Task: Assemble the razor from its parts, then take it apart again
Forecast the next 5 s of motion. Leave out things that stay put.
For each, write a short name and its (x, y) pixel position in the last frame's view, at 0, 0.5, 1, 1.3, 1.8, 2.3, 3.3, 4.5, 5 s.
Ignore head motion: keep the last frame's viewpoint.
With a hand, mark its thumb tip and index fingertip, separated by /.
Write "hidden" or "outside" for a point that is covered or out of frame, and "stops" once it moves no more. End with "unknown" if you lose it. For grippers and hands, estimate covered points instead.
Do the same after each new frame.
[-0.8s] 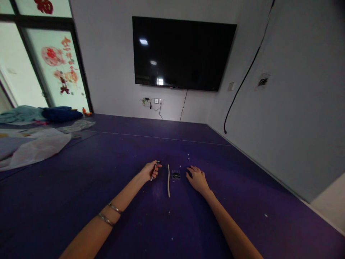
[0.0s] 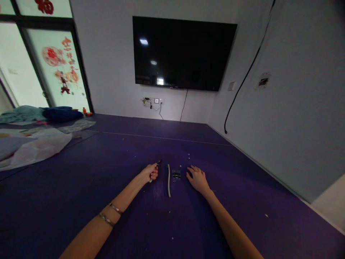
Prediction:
silver and black razor handle: (154, 173) (155, 170) (156, 166) (160, 164) (163, 162) (165, 163) (167, 165) (171, 166) (172, 167)
white toothbrush: (169, 181) (169, 181) (169, 179) (176, 164) (184, 155) (183, 157) (182, 159) (189, 160) (190, 162)
small dark razor cartridge: (160, 161) (166, 155) stops
left hand: (157, 164)/(157, 168) (158, 161)/(161, 166) (161, 163)/(163, 162) (166, 163)/(165, 160) (170, 165)/(166, 163) (173, 167)/(167, 164) (175, 169)/(170, 166) (179, 171)/(173, 168) (180, 172)/(174, 169)
right hand: (188, 173)/(188, 169) (189, 170)/(188, 166) (166, 183)/(170, 185) (179, 168)/(178, 175) (193, 158)/(188, 155) (192, 159)/(187, 156) (192, 160)/(187, 156) (198, 164)/(192, 160) (199, 164)/(192, 161)

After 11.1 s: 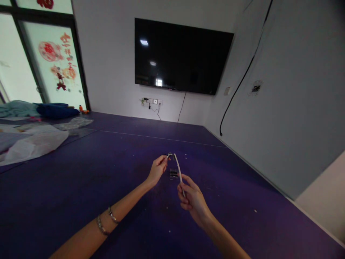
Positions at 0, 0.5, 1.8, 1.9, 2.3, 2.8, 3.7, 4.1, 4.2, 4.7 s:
white toothbrush: (180, 175) (182, 172) (180, 174) (178, 178) (178, 176) (177, 177) (195, 152) (186, 158) (185, 158) (187, 163)
right hand: (181, 181)/(179, 175) (180, 181)/(179, 175) (179, 180)/(178, 175) (179, 182)/(177, 176) (177, 182)/(176, 176) (176, 182)/(175, 176) (198, 151)/(190, 158) (189, 157)/(190, 168) (188, 157)/(190, 168) (189, 162)/(192, 169)

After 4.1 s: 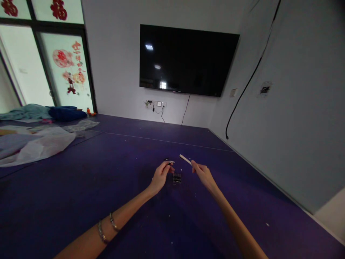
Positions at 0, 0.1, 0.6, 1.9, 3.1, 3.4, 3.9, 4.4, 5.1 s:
silver and black razor handle: (169, 164) (169, 165) (171, 167) (176, 179) (173, 173) (172, 175) (170, 172) stops
white toothbrush: (190, 163) (189, 163) (191, 168) (193, 165) (191, 162) (192, 160) (178, 172) (176, 179) (175, 180)
left hand: (171, 165)/(173, 165) (171, 165)/(174, 166) (173, 167)/(176, 170) (178, 169)/(181, 173) (177, 171)/(179, 170) (177, 171)/(177, 172) (174, 169)/(175, 170) stops
right hand: (193, 161)/(195, 174) (192, 162)/(195, 174) (193, 167)/(196, 175) (195, 166)/(196, 171) (197, 165)/(192, 163) (197, 166)/(193, 164) (180, 176)/(176, 180) (177, 180)/(174, 187) (176, 181)/(173, 188)

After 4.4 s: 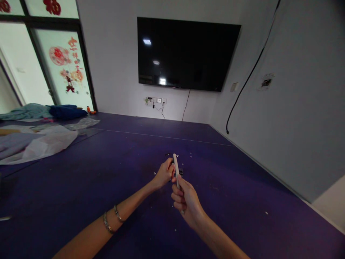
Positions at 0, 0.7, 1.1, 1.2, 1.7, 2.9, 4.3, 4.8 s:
silver and black razor handle: (172, 166) (172, 166) (171, 165) (172, 165) (172, 164) (171, 163) (171, 180) (172, 180)
white toothbrush: (177, 172) (176, 172) (175, 173) (178, 170) (179, 170) (178, 174) (182, 165) (182, 164)
left hand: (175, 165)/(176, 166) (175, 164)/(176, 165) (175, 164)/(176, 165) (175, 164)/(176, 166) (175, 164)/(176, 164) (175, 163)/(175, 164) (178, 176)/(175, 174) (178, 176)/(176, 174)
right hand: (179, 173)/(176, 180) (178, 173)/(175, 180) (177, 174)/(174, 182) (177, 174)/(174, 180) (180, 172)/(177, 179) (179, 176)/(177, 182) (184, 163)/(185, 170) (184, 163)/(185, 169)

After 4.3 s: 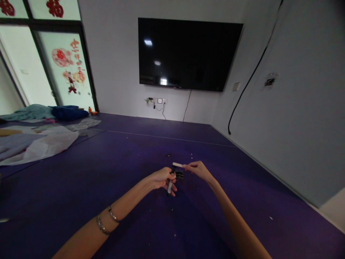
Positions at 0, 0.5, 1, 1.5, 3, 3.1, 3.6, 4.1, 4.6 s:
silver and black razor handle: (171, 182) (172, 182) (172, 182) (172, 182) (175, 185) (175, 185) (177, 168) stops
white toothbrush: (183, 166) (183, 166) (186, 165) (187, 165) (185, 166) (186, 164) (190, 159) (189, 166) (192, 162)
left hand: (178, 178)/(176, 176) (178, 178)/(176, 176) (179, 177)/(177, 176) (179, 177)/(177, 175) (182, 181)/(180, 178) (182, 181)/(181, 178) (179, 170)/(182, 169) (179, 169)/(182, 170) (179, 169)/(182, 171)
right hand: (184, 165)/(186, 171) (184, 165)/(186, 170) (188, 164)/(189, 170) (188, 164)/(190, 170) (187, 165)/(189, 171) (188, 164)/(190, 169) (194, 160)/(193, 165) (193, 164)/(193, 169) (195, 163)/(197, 170)

